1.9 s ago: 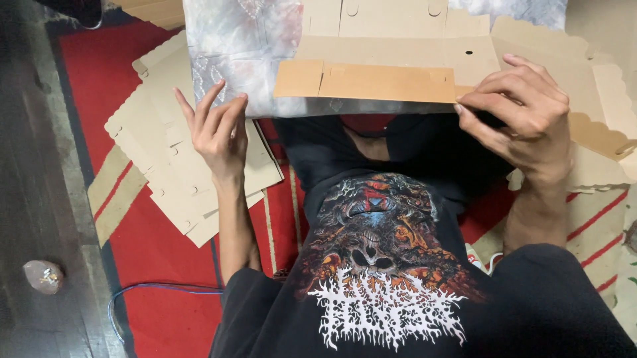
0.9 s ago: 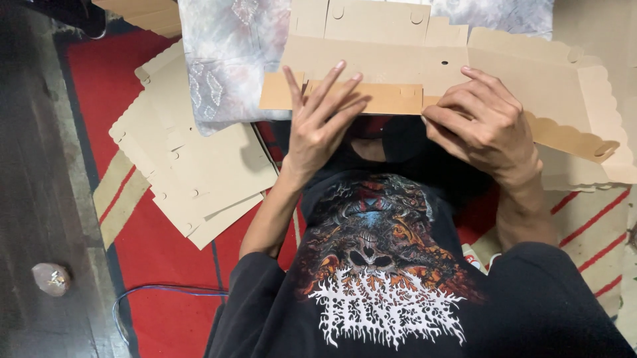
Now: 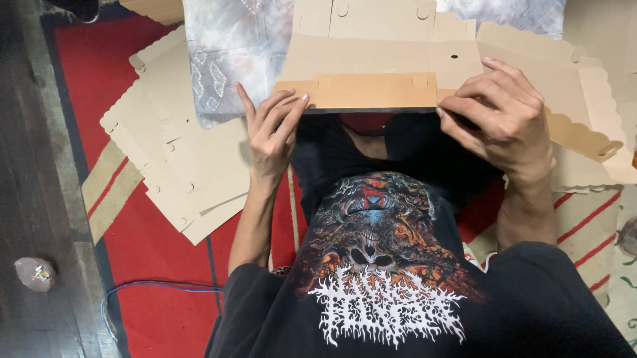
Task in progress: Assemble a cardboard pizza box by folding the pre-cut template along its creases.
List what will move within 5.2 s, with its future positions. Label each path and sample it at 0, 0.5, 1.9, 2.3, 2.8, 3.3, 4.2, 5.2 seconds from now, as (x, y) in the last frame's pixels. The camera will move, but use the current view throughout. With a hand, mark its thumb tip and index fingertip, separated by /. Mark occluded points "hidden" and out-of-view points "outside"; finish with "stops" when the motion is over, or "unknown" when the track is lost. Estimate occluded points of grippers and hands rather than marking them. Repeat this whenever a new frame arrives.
brown die-cut cardboard box template: (436, 66) (447, 60) (456, 57) (452, 61) (448, 62) (446, 62) (453, 63) (440, 65)
left hand: (295, 109)/(306, 98) (314, 104)/(302, 95) (320, 91)/(325, 87) (313, 98)/(323, 93) (261, 76)/(247, 67) (431, 107)/(442, 95) (317, 100)/(330, 93) (423, 111)/(437, 97)
right hand: (437, 104)/(445, 103) (443, 100)/(455, 98) (445, 100)/(455, 98) (446, 102)/(455, 100) (443, 99)/(451, 97) (437, 106)/(446, 103) (453, 99)/(465, 101) (436, 107)/(445, 105)

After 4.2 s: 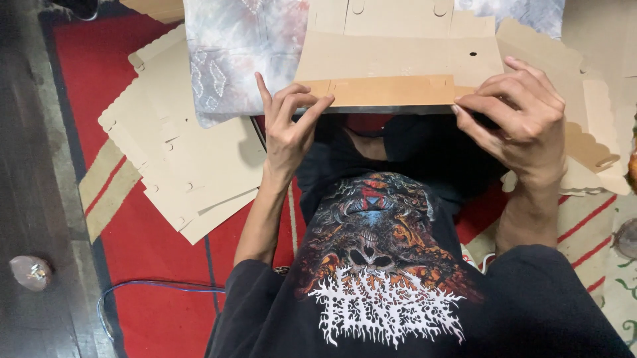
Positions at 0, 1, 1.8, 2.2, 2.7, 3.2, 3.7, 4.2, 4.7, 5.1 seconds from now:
brown die-cut cardboard box template: (453, 65) (440, 67) (454, 62) (457, 61) (445, 65) (453, 64) (456, 61) (457, 63) (448, 65) (452, 67)
left hand: (318, 101)/(330, 93) (423, 113)/(437, 98) (319, 92)/(326, 86) (282, 90)/(299, 84) (415, 110)/(414, 96) (380, 100)/(386, 89) (319, 95)/(326, 89) (244, 74)/(244, 64) (433, 110)/(444, 102) (379, 100)/(383, 91)
right hand: (453, 100)/(464, 103) (436, 109)/(445, 107) (447, 105)/(457, 103) (449, 105)/(460, 103) (439, 105)/(449, 102) (446, 105)/(459, 103) (450, 103)/(463, 104) (454, 99)/(464, 101) (443, 108)/(451, 105) (447, 108)/(456, 107)

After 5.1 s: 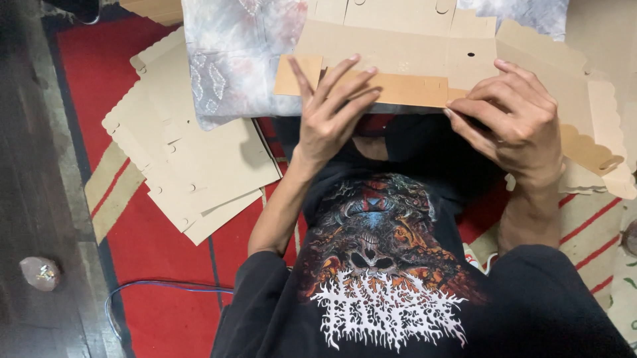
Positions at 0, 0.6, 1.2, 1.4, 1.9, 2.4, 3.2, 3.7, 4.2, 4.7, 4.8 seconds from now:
left hand: (378, 99)/(381, 90) (308, 100)/(329, 88) (303, 92)/(296, 85) (416, 101)/(418, 92) (375, 99)/(382, 88) (309, 95)/(317, 88) (386, 108)/(380, 91) (379, 102)/(379, 96) (309, 99)/(323, 92) (240, 88)/(239, 82) (294, 94)/(283, 84)
right hand: (445, 107)/(455, 105) (456, 100)/(470, 100) (451, 97)/(465, 98) (438, 103)/(449, 99) (439, 107)/(449, 103) (442, 105)/(452, 103) (434, 103)/(445, 102) (443, 105)/(453, 102) (448, 100)/(460, 101) (446, 96)/(459, 96) (443, 98)/(454, 99)

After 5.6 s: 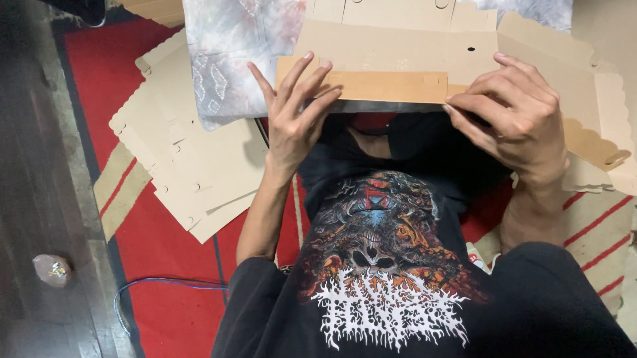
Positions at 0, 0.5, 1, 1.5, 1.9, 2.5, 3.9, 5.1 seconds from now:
left hand: (336, 95)/(341, 87) (305, 101)/(319, 88) (301, 98)/(289, 87) (435, 100)/(441, 89) (324, 93)/(333, 87) (282, 99)/(298, 88) (332, 93)/(331, 90) (401, 108)/(390, 94)
right hand: (445, 102)/(455, 100) (451, 102)/(463, 102) (444, 100)/(456, 99) (440, 104)/(448, 100) (450, 101)/(459, 99) (446, 99)/(458, 99) (457, 105)/(468, 103) (439, 103)/(452, 100)

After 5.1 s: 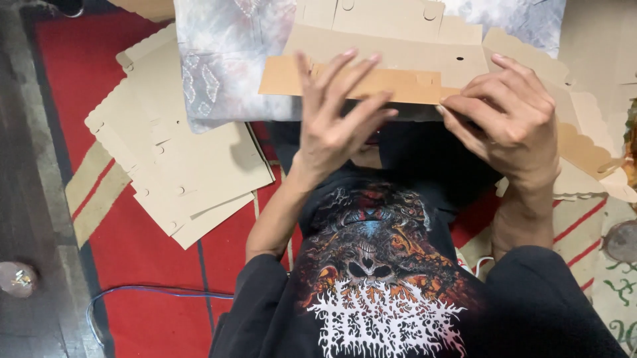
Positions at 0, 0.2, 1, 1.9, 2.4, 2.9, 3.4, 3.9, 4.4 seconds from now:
brown die-cut cardboard box template: (440, 67) (439, 79) (470, 48) (459, 68) (438, 83) (435, 88) (458, 83) (456, 74) (451, 76)
left hand: (400, 108)/(390, 93) (439, 106)/(444, 98) (315, 81)/(322, 80) (366, 109)/(356, 96) (427, 117)/(435, 110) (384, 121)/(388, 113) (343, 115)/(344, 108) (304, 105)/(312, 98) (396, 118)/(389, 91)
right hand: (437, 105)/(451, 101) (443, 105)/(450, 103) (468, 94)/(477, 99) (445, 120)/(457, 115) (439, 120)/(446, 117) (437, 125)/(444, 121) (458, 122)/(469, 117) (455, 111)/(465, 107) (444, 114)/(453, 113)

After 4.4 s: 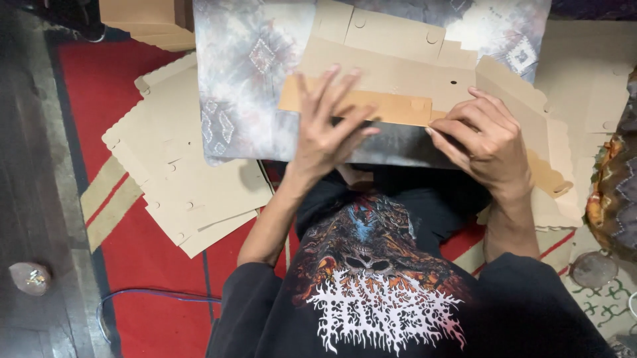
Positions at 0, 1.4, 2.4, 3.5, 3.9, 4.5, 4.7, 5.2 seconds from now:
brown die-cut cardboard box template: (435, 91) (454, 90) (450, 85) (438, 88) (445, 81) (443, 83) (460, 77) (469, 77)
left hand: (383, 129)/(376, 104) (326, 113)/(330, 109) (433, 125)/(445, 111) (310, 118)/(318, 112) (308, 128)/(283, 109) (429, 114)/(433, 110) (381, 106)/(381, 100) (329, 101)/(351, 94)
right hand: (429, 127)/(437, 126) (453, 124)/(460, 125) (440, 123)/(448, 123) (458, 125)/(465, 115) (462, 115)/(474, 107) (447, 115)/(454, 115) (464, 113)/(476, 106) (479, 107)/(490, 102)

